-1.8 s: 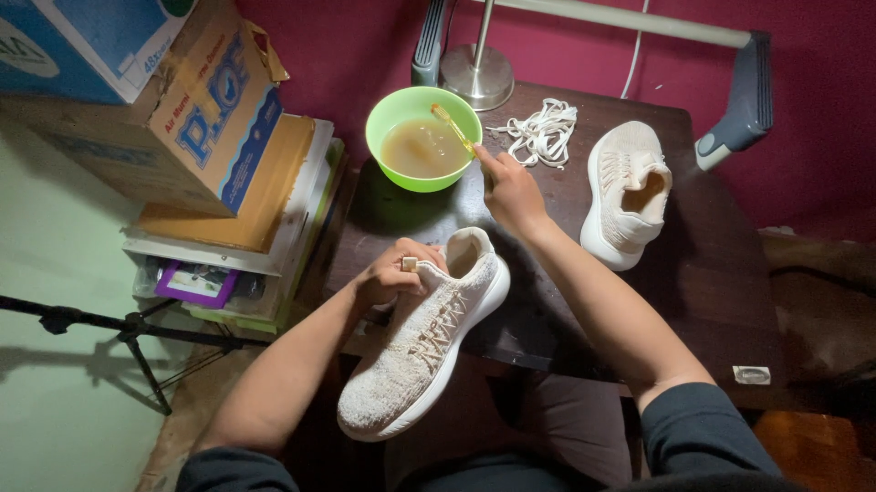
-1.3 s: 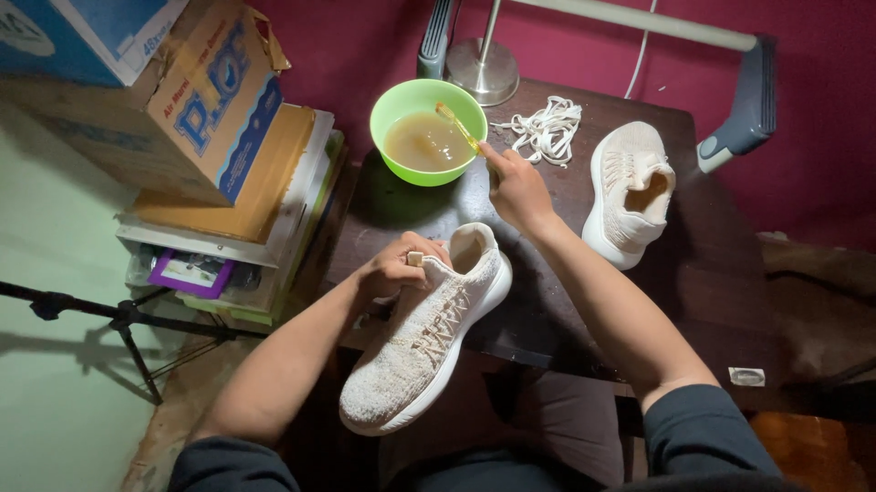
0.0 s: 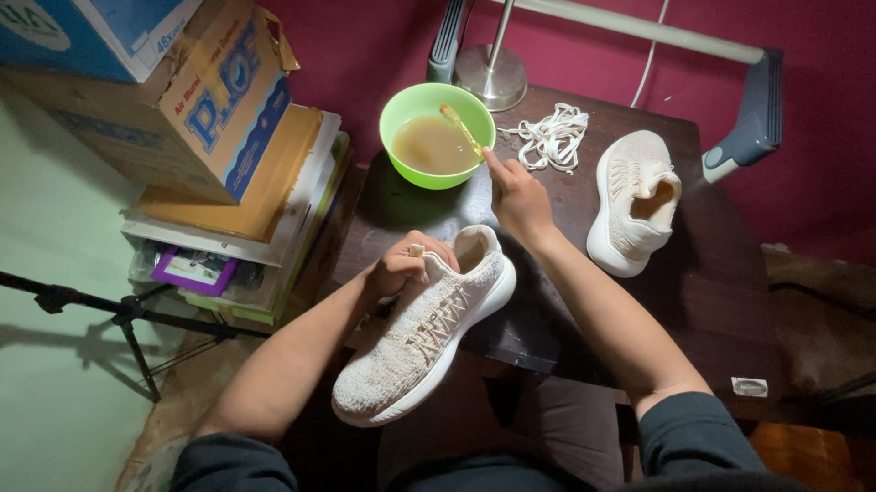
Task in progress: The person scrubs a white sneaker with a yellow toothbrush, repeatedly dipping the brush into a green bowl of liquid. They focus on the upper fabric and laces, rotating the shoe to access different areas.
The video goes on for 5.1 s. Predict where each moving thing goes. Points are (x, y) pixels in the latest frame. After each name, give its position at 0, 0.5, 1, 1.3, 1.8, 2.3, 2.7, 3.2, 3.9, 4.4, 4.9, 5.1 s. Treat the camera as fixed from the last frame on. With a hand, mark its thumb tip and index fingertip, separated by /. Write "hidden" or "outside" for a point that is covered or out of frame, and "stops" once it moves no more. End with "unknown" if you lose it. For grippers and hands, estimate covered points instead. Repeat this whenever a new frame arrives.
white knit sneaker: (427, 327) (427, 326) (428, 326) (440, 322) (452, 320) (447, 288) stops
yellow toothbrush: (465, 131) (467, 133) (462, 139) (472, 133) (465, 135) (531, 248) (487, 287) (492, 288) (478, 316) (490, 297) (502, 283) (487, 314)
left hand: (423, 281)/(446, 280) (423, 281)/(448, 279) (425, 279)/(449, 276) (432, 279)/(459, 270) (440, 284)/(464, 271) (425, 260)/(445, 250) (426, 261)/(449, 256) (431, 262)/(458, 257) (436, 259)/(458, 256) (435, 262)/(458, 258) (428, 255)/(458, 254) (427, 255)/(457, 255)
right hand: (499, 173)/(485, 148) (499, 171)/(486, 149) (495, 172)/(480, 151) (501, 169)/(489, 141) (502, 167)/(487, 139) (546, 288)/(538, 255) (538, 324)/(510, 307) (543, 326)/(514, 305) (534, 339)/(507, 317) (537, 337)/(508, 312) (540, 331)/(518, 311) (544, 344)/(518, 323)

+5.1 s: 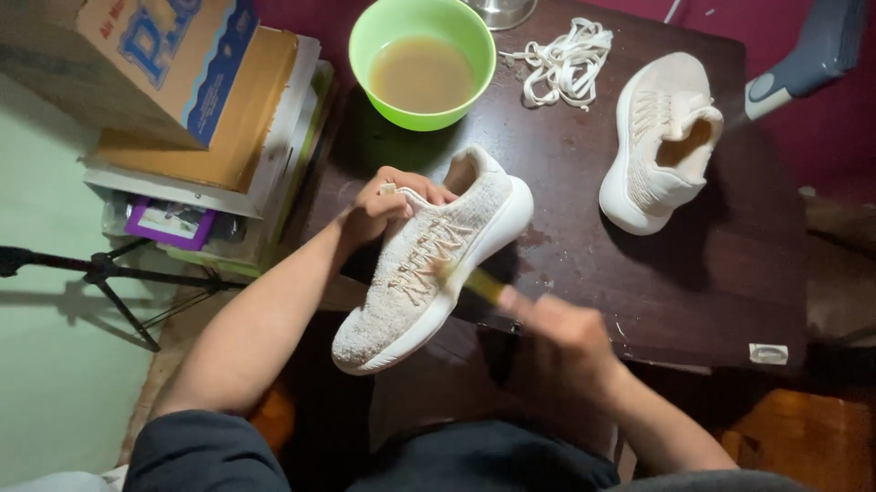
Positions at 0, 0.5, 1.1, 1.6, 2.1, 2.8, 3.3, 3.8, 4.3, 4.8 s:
yellow toothbrush: (476, 282) (480, 271) (479, 269) (460, 315) (460, 311) (460, 299) (458, 316) (457, 327) (457, 332) (484, 292)
right hand: (540, 315)/(511, 294) (533, 319)/(508, 292) (529, 336)/(503, 301) (526, 362)/(495, 329) (527, 357)/(499, 318) (517, 353)/(490, 317) (523, 348)/(496, 317) (510, 356)/(496, 324) (518, 347)/(497, 325) (533, 340)/(516, 304)

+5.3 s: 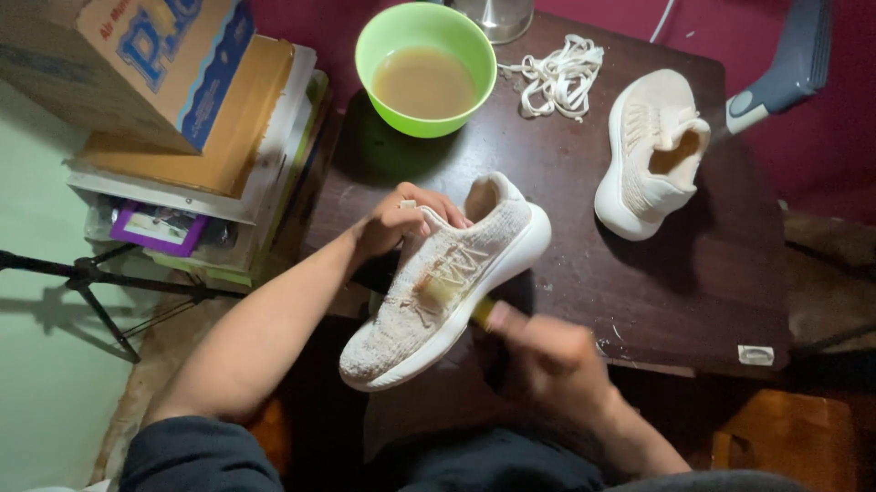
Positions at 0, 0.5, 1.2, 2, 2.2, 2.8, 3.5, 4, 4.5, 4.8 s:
yellow toothbrush: (468, 303) (465, 295) (461, 318) (500, 255) (504, 270) (479, 301) (514, 263) (511, 266) (521, 264) (576, 234)
right hand: (531, 339)/(502, 306) (524, 339)/(497, 303) (537, 352)/(497, 319) (534, 339)/(501, 308) (550, 343)/(523, 298) (532, 355)/(508, 322) (543, 345)/(517, 313) (526, 342)/(509, 317) (539, 342)/(519, 306) (583, 314)/(580, 281)

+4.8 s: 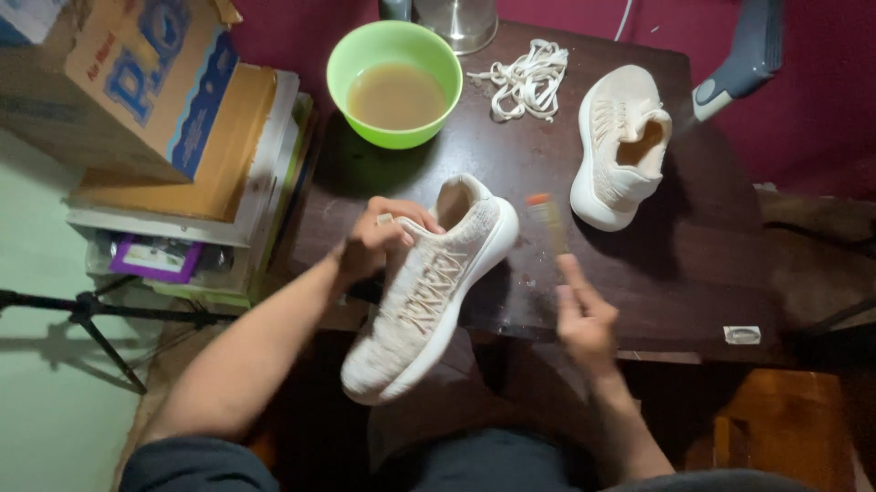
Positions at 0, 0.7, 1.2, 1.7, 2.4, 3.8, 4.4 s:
white knit sneaker: (428, 288) (433, 267) (423, 267) (418, 265) (414, 255) stops
yellow toothbrush: (553, 230) (469, 316) (469, 315) (444, 358) (526, 213) (438, 341) (499, 225)
left hand: (409, 246)/(433, 240) (397, 225)/(429, 222) (387, 221)/(420, 215) (388, 219)/(395, 222) (384, 208)/(389, 216) (379, 208)/(414, 203) (386, 207)/(402, 211)
right hand: (566, 306)/(560, 274) (525, 383)/(498, 333) (524, 371)/(497, 327) (516, 387)/(478, 358) (557, 273)/(535, 247) (504, 380)/(473, 353) (531, 310)/(508, 273)

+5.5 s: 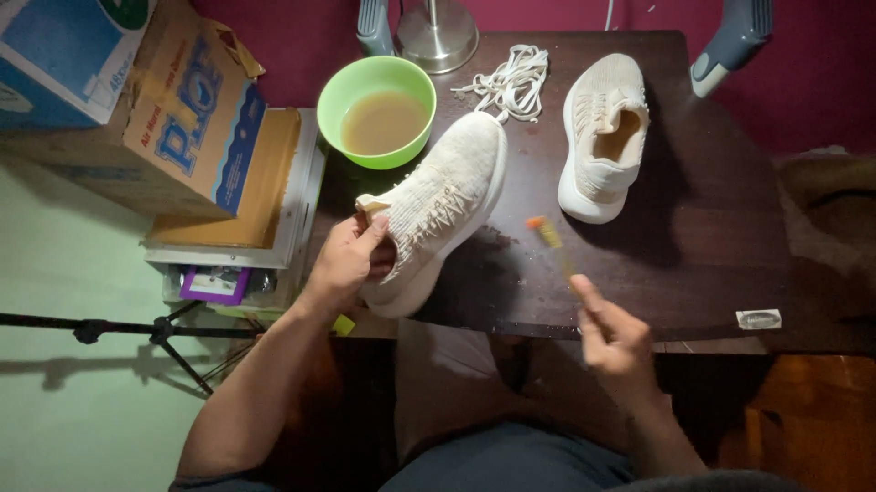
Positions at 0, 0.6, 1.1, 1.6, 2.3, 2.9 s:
white knit sneaker: (433, 215) (424, 218) (422, 220) (437, 229) (406, 276) (399, 268)
yellow toothbrush: (557, 250) (443, 248) (429, 307) (492, 264) (557, 279) (514, 266)
left hand: (386, 218)/(398, 222) (404, 220)/(403, 202) (396, 235)/(397, 204) (400, 300)/(398, 269) (378, 270)/(394, 243) (393, 241)/(390, 236)
right hand: (591, 325)/(575, 280) (507, 283)/(475, 249) (500, 327)/(460, 306) (539, 312)/(516, 284) (588, 338)/(581, 313) (544, 283)/(541, 290)

